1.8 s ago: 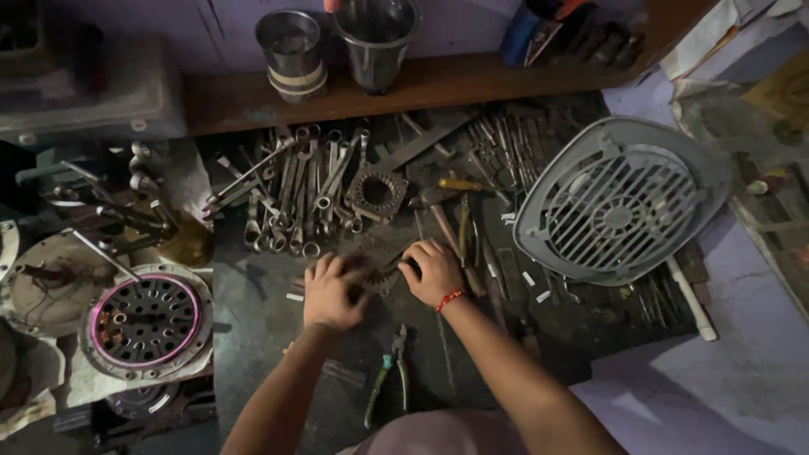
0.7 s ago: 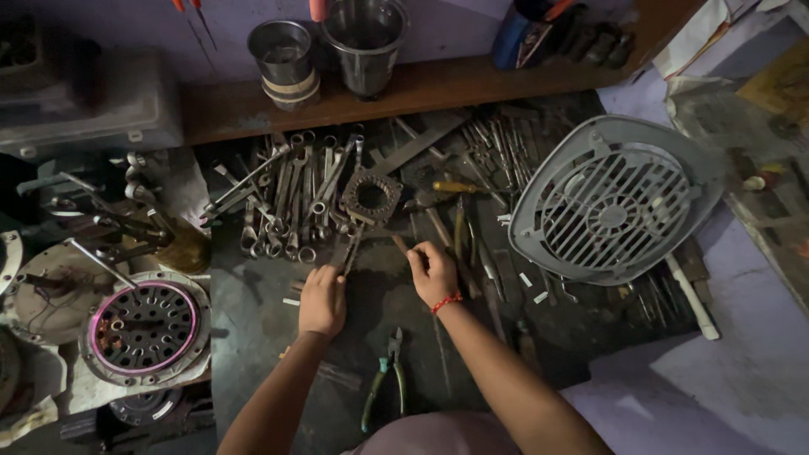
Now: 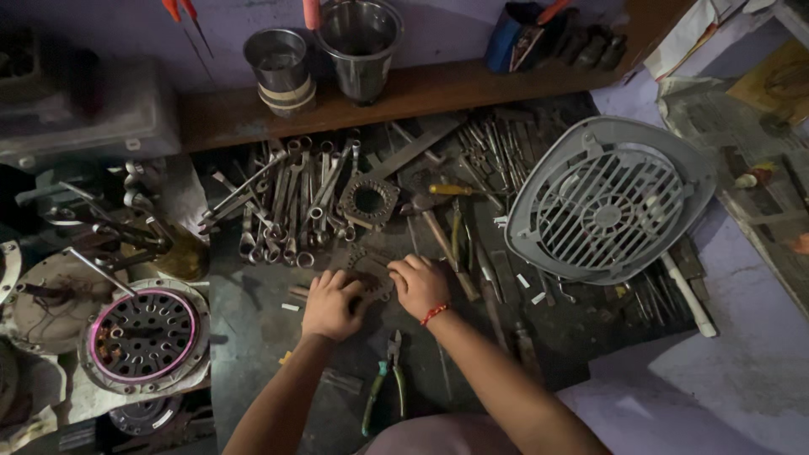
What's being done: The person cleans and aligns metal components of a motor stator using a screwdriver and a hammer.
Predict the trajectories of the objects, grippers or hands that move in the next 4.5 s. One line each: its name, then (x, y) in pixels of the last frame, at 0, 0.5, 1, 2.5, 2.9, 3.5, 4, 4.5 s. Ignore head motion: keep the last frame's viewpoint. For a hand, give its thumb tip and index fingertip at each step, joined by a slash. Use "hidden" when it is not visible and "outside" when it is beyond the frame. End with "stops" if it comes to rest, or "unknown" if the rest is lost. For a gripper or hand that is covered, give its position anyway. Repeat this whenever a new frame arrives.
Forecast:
short rusty metal strip: (382, 260) (390, 261) (393, 262) (388, 252) (401, 282) (388, 255) (386, 261) (396, 276)
right hand: (393, 273)/(392, 267) (393, 282)/(386, 269) (385, 294)/(384, 264) (374, 273)/(387, 245) (399, 311)/(395, 277) (382, 278)/(386, 253) (388, 290)/(386, 262) (393, 303)/(392, 269)

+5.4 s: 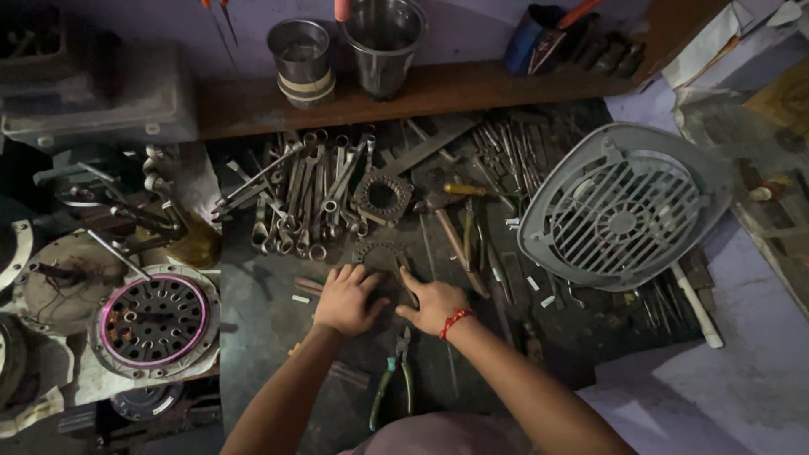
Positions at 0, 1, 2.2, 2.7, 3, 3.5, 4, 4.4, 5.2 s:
short rusty metal strip: (407, 274) (408, 271) (420, 245) stops
wooden-handled scraper: (526, 317) (526, 317) (525, 312) (456, 288) (436, 273) (435, 272) (426, 265) (433, 280) (439, 308)
left hand: (384, 303)/(379, 274) (382, 298)/(373, 285) (382, 298)/(368, 280) (384, 297)/(371, 277) (385, 296)/(371, 279) (386, 294)/(373, 277) (384, 298)/(370, 286) (389, 295)/(376, 277) (459, 356)/(473, 327)
right hand: (399, 313)/(401, 268) (399, 297)/(401, 263) (512, 342)/(527, 294) (470, 316)/(466, 282) (446, 302)/(431, 279) (441, 300)/(426, 277) (435, 292)/(418, 269) (442, 307)/(430, 284) (416, 281)/(418, 276)

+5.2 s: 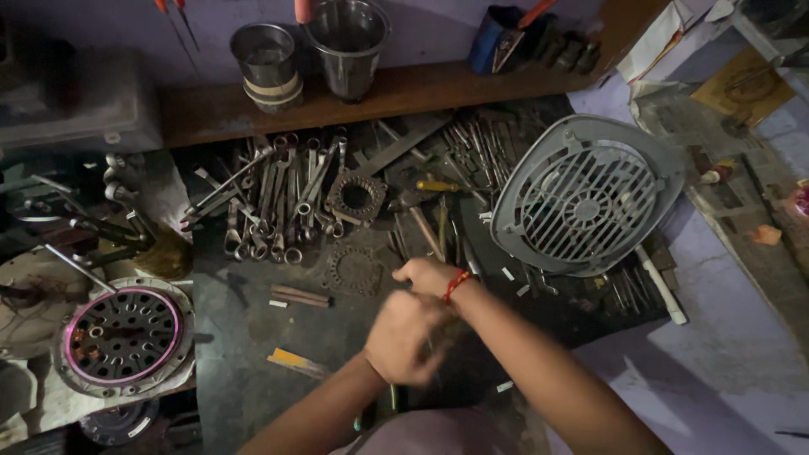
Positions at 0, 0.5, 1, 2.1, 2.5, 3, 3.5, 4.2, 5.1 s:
wooden-handled scraper: (417, 303) (426, 285) (420, 273) (429, 288) (434, 285) (437, 280) (438, 280) (437, 291) (438, 273)
wooden-handled hammer: (426, 230) (426, 230) (425, 226) (489, 241) (520, 326) (524, 329) (582, 355) (599, 385) (492, 302)
left hand: (438, 348)/(451, 318) (457, 331)/(461, 310) (452, 273)/(429, 270) (448, 276)/(429, 281) (449, 274)/(436, 275) (455, 273)/(438, 273) (454, 270)/(436, 274) (452, 289)/(444, 278) (455, 262)/(437, 269)
right hand: (395, 281)/(397, 276) (401, 275)/(395, 266) (425, 263)/(424, 241) (475, 292)/(481, 284) (507, 344)/(505, 352) (520, 354)/(509, 356) (575, 375)/(554, 371) (602, 361)/(572, 361) (483, 336)/(477, 353)

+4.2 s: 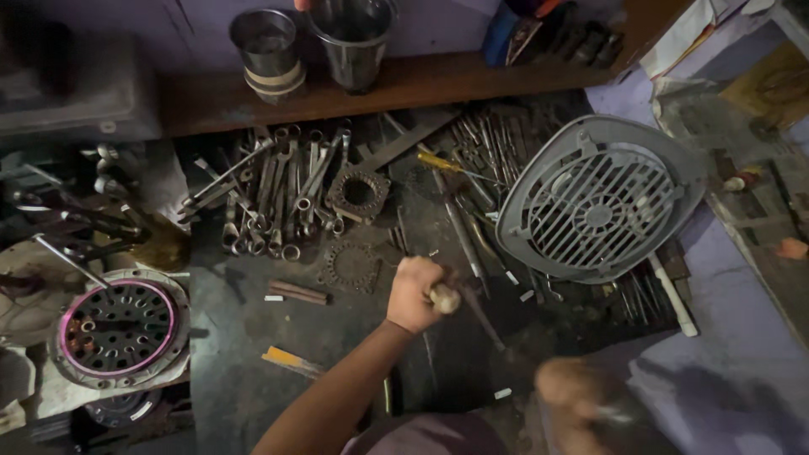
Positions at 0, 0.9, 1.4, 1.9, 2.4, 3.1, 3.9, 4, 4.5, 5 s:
thin slotted stator plate: (350, 267) (350, 267) (350, 267) (350, 267) (350, 267) (350, 267) (341, 254) (345, 266) (354, 283) (360, 279)
wooden-handled scraper: (439, 296) (444, 276) (450, 281) (446, 292) (444, 285) (435, 292) (446, 290) (446, 279) (441, 263) (430, 237)
wooden-handled hammer: (607, 411) (481, 331) (655, 401) (514, 347) (525, 352) (458, 244) (442, 252) stops
pair of rusty rods: (298, 292) (298, 292) (298, 292) (298, 292) (298, 292) (298, 292) (298, 292) (298, 292) (292, 297) (278, 301)
left hand: (455, 294)/(447, 283) (459, 266)/(440, 272) (461, 275)/(448, 274) (451, 291)/(442, 282) (450, 285)/(440, 278) (448, 326)/(455, 322) (372, 284)/(344, 240) (370, 285)/(344, 250) (371, 315)/(366, 296) (374, 301)/(367, 262)
right hand: (610, 373)/(578, 371) (485, 344)/(478, 360) (657, 415)/(603, 399) (524, 356)/(506, 380) (515, 337)/(500, 351) (449, 257)/(454, 233) (439, 277)/(426, 279) (439, 270)/(425, 271) (441, 254)/(432, 243) (400, 277)/(400, 251)

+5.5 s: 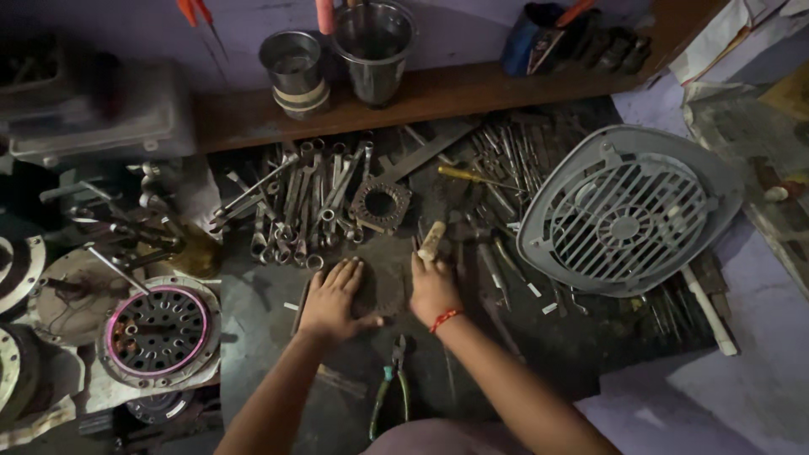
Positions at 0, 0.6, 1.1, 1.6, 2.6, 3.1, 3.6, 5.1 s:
thin slotted stator plate: (377, 286) (371, 280) stops
short rusty metal strip: (415, 248) (398, 266) (397, 273) (392, 279) (371, 301) (379, 297) hidden (387, 271)
wooden-handled scraper: (429, 248) (410, 216) stops
left hand: (380, 325)/(358, 260) (376, 311)/(354, 258) (365, 294)/(355, 260) (361, 287)/(354, 262) (359, 286)/(355, 260) (377, 304)/(366, 265) (353, 300)/(364, 285) (347, 295)/(361, 284)
right hand: (417, 283)/(411, 255) (394, 286)/(391, 273) (399, 290)/(391, 279) (400, 290)/(391, 290) (383, 307)/(383, 301) (392, 297)/(394, 291) (383, 301)/(386, 294) (392, 291)/(391, 291)

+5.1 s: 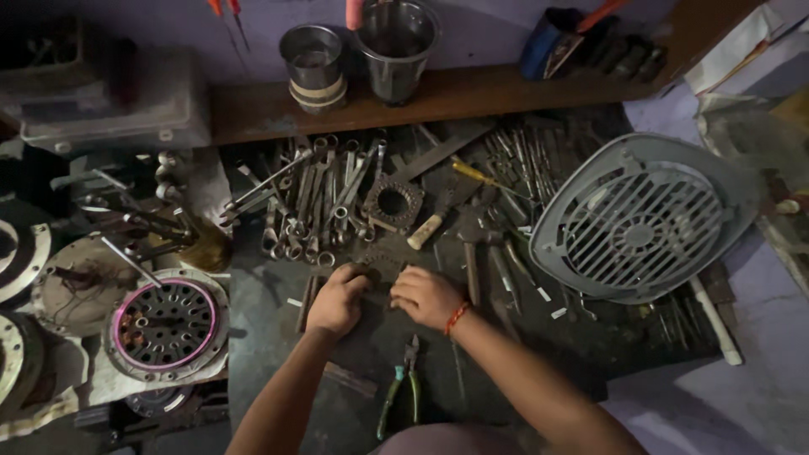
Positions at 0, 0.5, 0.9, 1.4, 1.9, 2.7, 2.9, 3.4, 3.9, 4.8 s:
short rusty metal strip: (399, 272) (392, 296) hidden hidden hidden (390, 304) (397, 291) (385, 299) (388, 296) (393, 291)
left hand: (356, 294)/(369, 284) (355, 296)/(370, 285) (356, 297)/(373, 283) (359, 292)/(372, 280) (356, 291)/(371, 279) (360, 294)/(372, 281) (362, 292)/(371, 280) (378, 296)/(369, 281) (368, 292)/(371, 282) (375, 294)/(367, 275)
right hand: (401, 292)/(400, 291) (398, 286)/(400, 286) (398, 294)/(398, 291) (395, 296)/(398, 293) (404, 281)/(405, 282) (413, 298)/(396, 295) (409, 292)/(396, 287) (388, 311)/(397, 298) (395, 292)/(396, 284) (395, 306)/(400, 302)

